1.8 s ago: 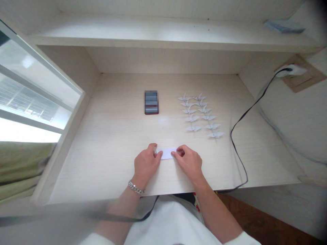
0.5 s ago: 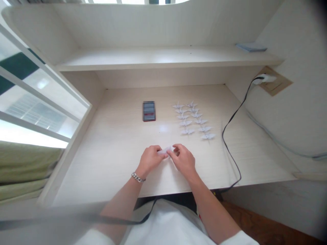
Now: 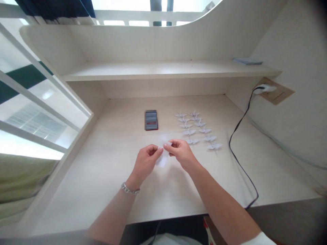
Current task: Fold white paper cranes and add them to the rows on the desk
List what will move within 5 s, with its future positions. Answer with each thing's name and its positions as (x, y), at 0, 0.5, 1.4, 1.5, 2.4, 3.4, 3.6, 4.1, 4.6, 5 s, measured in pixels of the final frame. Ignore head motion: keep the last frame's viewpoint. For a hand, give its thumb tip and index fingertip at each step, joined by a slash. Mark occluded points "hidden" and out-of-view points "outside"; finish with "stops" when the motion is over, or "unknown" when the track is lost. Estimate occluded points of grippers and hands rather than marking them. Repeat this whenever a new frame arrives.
folded white paper sheet: (163, 156) (162, 154) (160, 157) (160, 156) (161, 156) (160, 155) (159, 154) (161, 151) (163, 148) (163, 148)
left hand: (163, 150)/(163, 154) (159, 145)/(159, 150) (159, 147)/(159, 153) (158, 147)/(159, 153) (158, 147)/(159, 151) (157, 146)/(157, 150) (156, 145)/(156, 149) (157, 146)/(158, 150) (160, 150)/(160, 157) (161, 151)/(161, 159)
right hand: (163, 146)/(164, 147) (161, 142)/(161, 145) (159, 145)/(161, 149) (159, 145)/(161, 149) (159, 144)/(161, 149) (160, 143)/(160, 147) (157, 148)/(159, 151) (159, 146)/(162, 150) (161, 144)/(166, 148) (161, 143)/(164, 148)

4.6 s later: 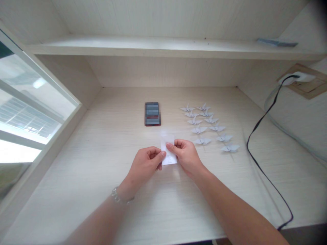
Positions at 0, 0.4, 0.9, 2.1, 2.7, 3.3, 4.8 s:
folded white paper sheet: (169, 150) (169, 150) (168, 147) (167, 147) (162, 144) (163, 143) (162, 154)
left hand: (166, 153)/(165, 162) (167, 154)/(167, 165) (167, 153)/(166, 162) (167, 154)/(162, 164) (163, 149)/(161, 157) (160, 145)/(163, 155) (155, 142)/(157, 148)
right hand: (167, 145)/(173, 151) (168, 144)/(170, 150) (168, 143)/(168, 148) (166, 145)/(171, 152) (165, 146)/(167, 153) (165, 146)/(168, 153) (163, 149)/(166, 154)

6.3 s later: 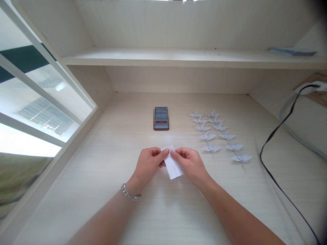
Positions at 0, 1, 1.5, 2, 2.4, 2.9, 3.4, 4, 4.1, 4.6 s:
folded white paper sheet: (173, 163) (174, 164) (174, 166) (175, 165) (175, 165) (172, 162) (165, 156) (169, 152) (169, 154) (168, 155)
left hand: (168, 151)/(167, 159) (171, 152)/(168, 161) (172, 154)/(170, 161) (172, 153)/(168, 163) (172, 152)/(172, 156) (168, 150)/(168, 154) (161, 146)/(161, 149) (164, 148)/(163, 147) (167, 151)/(166, 151) (169, 151)/(169, 154)
right hand: (172, 152)/(170, 158) (176, 149)/(174, 156) (180, 144)/(177, 150) (176, 148)/(176, 156) (174, 151)/(173, 155) (171, 153)/(169, 155) (168, 163)/(168, 164) (176, 147)/(176, 153) (175, 150)/(176, 156) (175, 147)/(177, 157)

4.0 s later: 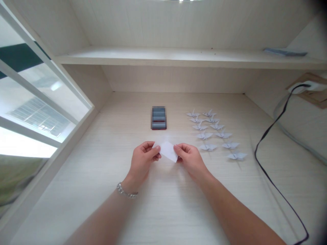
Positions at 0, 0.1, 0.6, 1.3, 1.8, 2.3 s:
left hand: (161, 147)/(160, 146) (164, 150)/(164, 150) (166, 149)/(166, 153) (163, 147)/(162, 148) (166, 153)/(166, 150) (165, 153)/(165, 152)

